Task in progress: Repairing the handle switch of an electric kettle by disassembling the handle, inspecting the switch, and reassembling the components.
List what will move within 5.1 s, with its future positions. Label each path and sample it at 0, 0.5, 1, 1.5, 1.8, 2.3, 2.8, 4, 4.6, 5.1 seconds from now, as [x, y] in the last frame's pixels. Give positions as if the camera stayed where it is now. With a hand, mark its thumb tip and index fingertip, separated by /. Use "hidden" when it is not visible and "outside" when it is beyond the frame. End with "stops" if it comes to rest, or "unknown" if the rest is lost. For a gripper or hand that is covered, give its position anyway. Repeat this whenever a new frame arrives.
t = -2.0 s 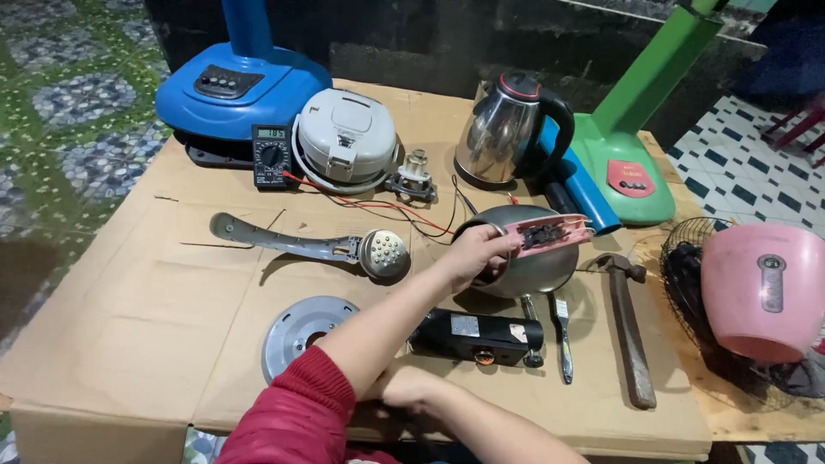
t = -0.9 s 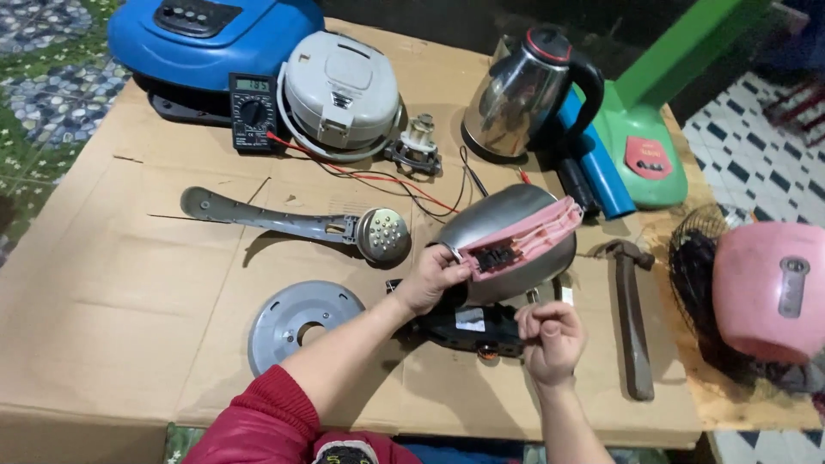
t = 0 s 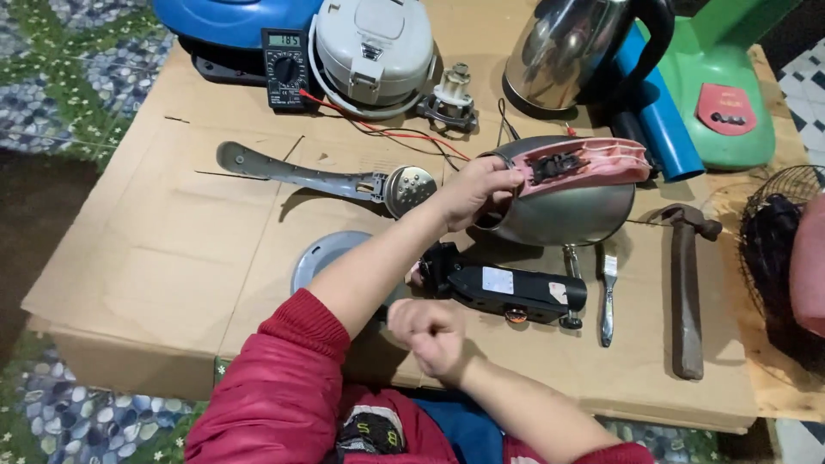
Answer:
steel kettle body: [557, 196] [551, 188] [539, 189] [516, 178] [515, 176] [518, 180] [522, 184] [546, 194] [539, 183] [530, 177]
pink kettle handle with switch: [577, 165] [571, 161] [568, 192] [548, 176] [557, 186] [557, 193] [551, 189] [555, 198] [551, 186] [551, 192]
black-handled screwdriver: [554, 295] [530, 303] [508, 310] [579, 293] [565, 256] [595, 243] [617, 219] [653, 301] [618, 305] [589, 309]
clear-handled tester screwdriver: [572, 262] [572, 262] [572, 262] [572, 262] [572, 262] [572, 262] [572, 262] [572, 262] [600, 257] [631, 253]
round grey base cover: [346, 280] [341, 301] [332, 305] stops
left hand: [515, 176]/[521, 178] [506, 179]/[510, 179] [506, 209]/[519, 200] [494, 203]/[508, 193] [498, 207]/[506, 205] [498, 213]/[510, 204] [498, 199]/[510, 196] [492, 217]/[496, 202] [480, 198]/[491, 188] [487, 200]/[504, 192]
right hand: [415, 341]/[424, 343] [433, 331]/[442, 338] [501, 306]/[514, 317] [580, 327]/[570, 302] [587, 265]/[591, 263] [606, 249]/[603, 249] [595, 218]/[593, 224] [629, 331]/[636, 303] [579, 283]/[585, 259] [638, 257]/[651, 238]

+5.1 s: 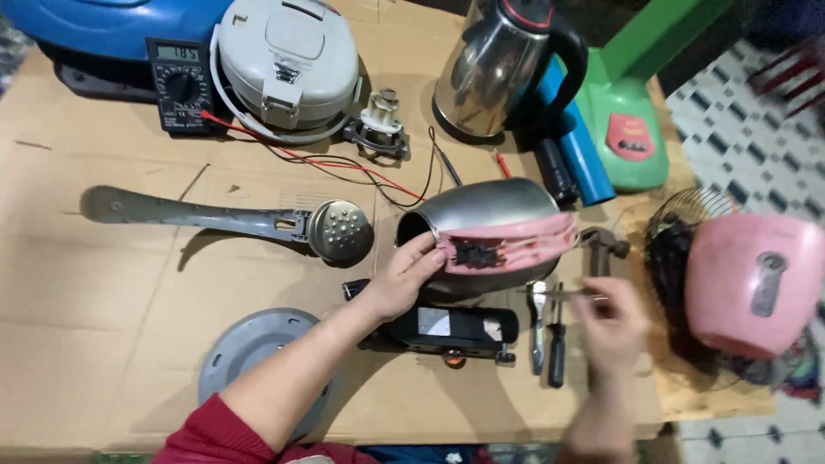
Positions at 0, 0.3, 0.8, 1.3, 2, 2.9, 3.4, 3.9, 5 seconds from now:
steel kettle body: [483, 232] [477, 241] [465, 255] [459, 257] [459, 257] [457, 260] [459, 258] [452, 259] [463, 251]
pink kettle handle with switch: [505, 247] [501, 254] [490, 276] [483, 281] [486, 280] [483, 276] [475, 285] [501, 255] [525, 257]
clear-handled tester screwdriver: [577, 295] [559, 318] [607, 320] [552, 294] [563, 306] [516, 306] [509, 314] [543, 275] [575, 279]
left hand: [442, 257]/[458, 246] [429, 248]/[445, 229] [426, 251]/[441, 228] [435, 264]/[443, 240] [444, 270]/[450, 257] [425, 239]/[431, 257] [430, 240]/[440, 253] [435, 255]/[446, 249] [445, 260]/[454, 246]
right hand: [585, 301]/[595, 283] [548, 318]/[549, 310] [566, 316]/[584, 301] [518, 304]/[510, 286] [517, 312]/[519, 295] [529, 280]/[498, 235] [517, 280]/[505, 245] [531, 264]/[524, 218] [556, 274]/[547, 223]

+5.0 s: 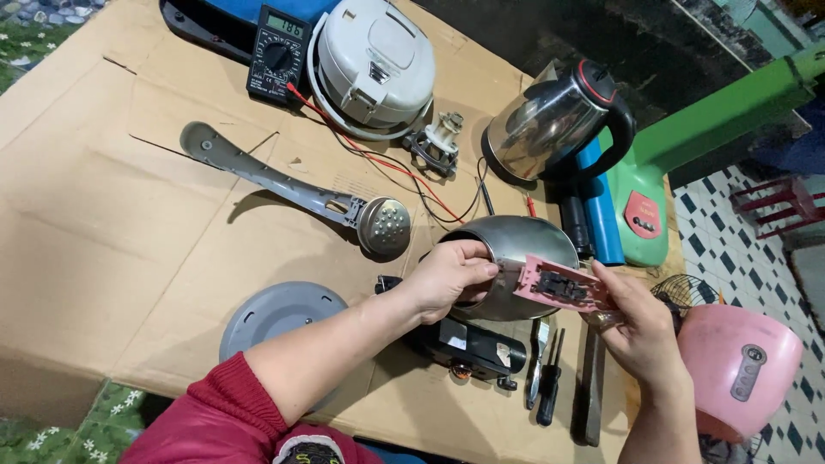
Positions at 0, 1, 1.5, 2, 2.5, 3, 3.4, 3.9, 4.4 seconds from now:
pink kettle handle with switch: [565, 287] [587, 292] [568, 291] [566, 308] [561, 319] [564, 318] [549, 308] [532, 290] [620, 304]
clear-handled tester screwdriver: [606, 318] [625, 333] [601, 327] [602, 351] [591, 358] [594, 358] [585, 350] [571, 331] [685, 336]
left hand: [491, 270]/[501, 260] [470, 255]/[477, 239] [451, 227]/[463, 211] [457, 239]/[471, 222] [463, 250]/[475, 229] [466, 253]/[477, 236] [467, 257]/[480, 240] stops
right hand: [589, 310]/[595, 262] [616, 324]/[624, 277] [589, 320]/[603, 278] [577, 341]/[599, 300] [569, 347]/[593, 310] [570, 350]/[596, 312] [564, 339]/[588, 300] [551, 324]/[567, 282] [652, 328]/[657, 281]

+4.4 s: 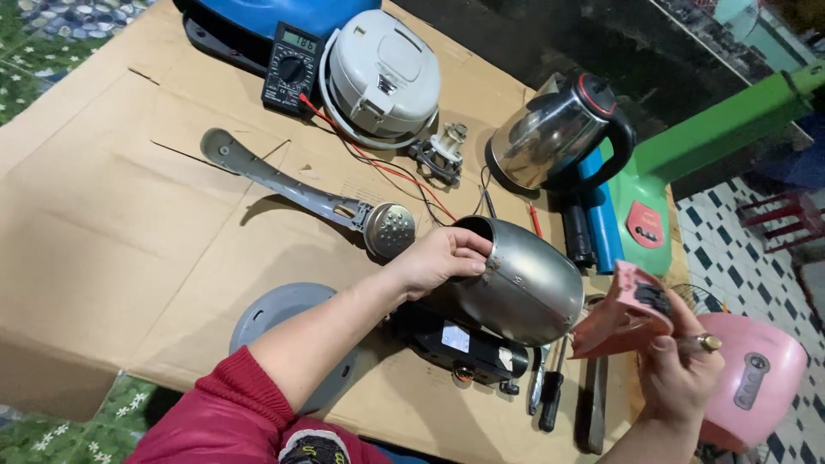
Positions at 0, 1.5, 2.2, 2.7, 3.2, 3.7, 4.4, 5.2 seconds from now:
steel kettle body: [513, 280] [519, 277] [518, 277] [520, 275] [521, 275] [521, 276] [532, 282] [529, 272]
pink kettle handle with switch: [627, 313] [649, 330] [639, 342] [614, 352] [598, 324] [568, 305] [578, 355] [535, 292]
clear-handled tester screwdriver: [691, 344] [711, 357] [702, 373] [678, 381] [658, 372] [617, 358] [626, 404] [576, 336]
left hand: [478, 269]/[491, 253] [475, 267]/[488, 251] [476, 263]/[483, 243] [473, 261]/[484, 251] [475, 267]/[486, 258] [479, 272]/[491, 264] [469, 248]/[486, 245] [485, 264]/[494, 256]
right hand: [658, 336]/[663, 291] [690, 338]/[691, 317] [686, 372]/[671, 348] [641, 375]/[656, 341] [625, 365]/[638, 324] [579, 347]/[607, 304] [590, 392]/[616, 354] [558, 328]/[574, 286]

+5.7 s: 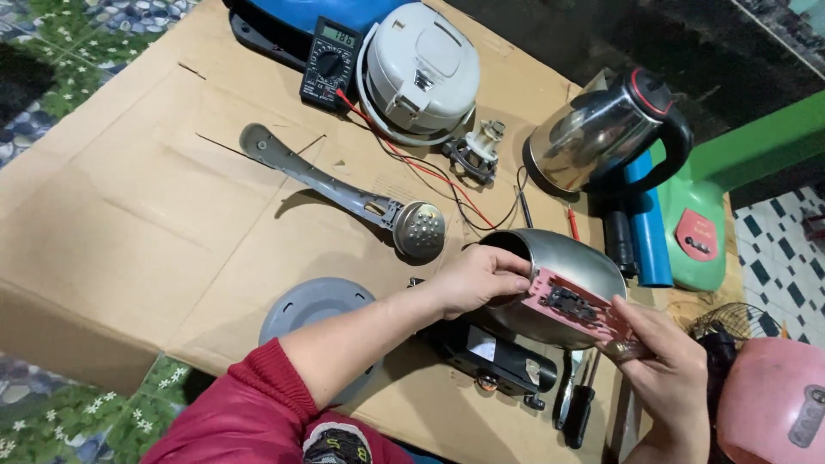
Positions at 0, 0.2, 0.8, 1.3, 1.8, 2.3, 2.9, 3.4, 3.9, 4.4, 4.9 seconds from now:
pink kettle handle with switch: [574, 307] [575, 306] [577, 305] [586, 303] [588, 305] [590, 309] [576, 312] [577, 313] [579, 310] [583, 313] [573, 314]
clear-handled tester screwdriver: [624, 348] [621, 346] [625, 341] [648, 329] [652, 331] [654, 331] [625, 343] [622, 342] [644, 353] [755, 421] [655, 341]
left hand: [521, 287]/[534, 275] [521, 286]/[532, 275] [515, 274]/[524, 282] [523, 294]/[538, 291] [526, 298]/[545, 291] [526, 303]/[548, 289] [535, 302]/[525, 300] [532, 301]/[528, 299] [531, 297]/[522, 298] [531, 301]/[517, 303] [535, 301]/[520, 304]
right hand: [603, 343]/[619, 299] [601, 340]/[616, 297] [602, 337]/[615, 292] [613, 335]/[622, 288] [615, 339]/[627, 289] [617, 340]/[627, 290] [599, 342]/[610, 297] [595, 343]/[605, 298] [618, 360]/[626, 305] [745, 440]/[716, 360] [612, 342]/[638, 323]

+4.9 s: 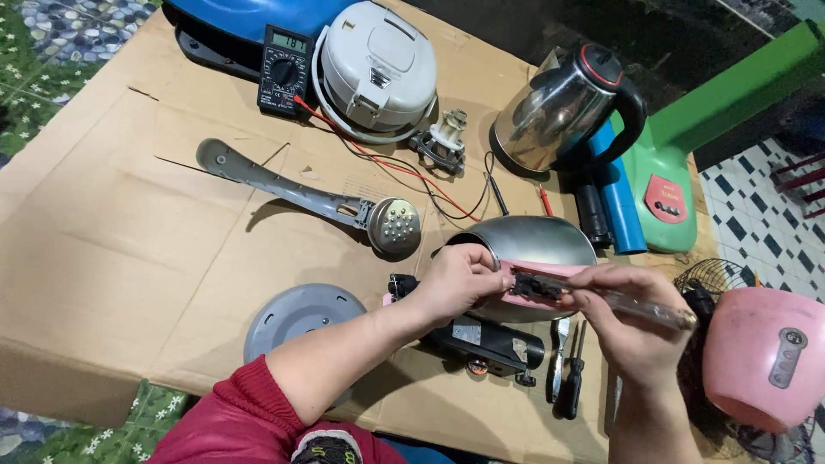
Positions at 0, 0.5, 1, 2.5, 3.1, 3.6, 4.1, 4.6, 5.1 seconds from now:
clear-handled tester screwdriver: [619, 302] [610, 302] [608, 306] [581, 298] [571, 295] [574, 292] [573, 292] [570, 295] [556, 303]
right hand: [580, 308]/[601, 287] [571, 308]/[582, 297] [569, 321]/[567, 310] [612, 327]/[612, 321] [589, 312]/[599, 307] [619, 313]/[601, 300] [614, 310]/[597, 296] [621, 326]/[596, 299] [598, 345]/[569, 311]

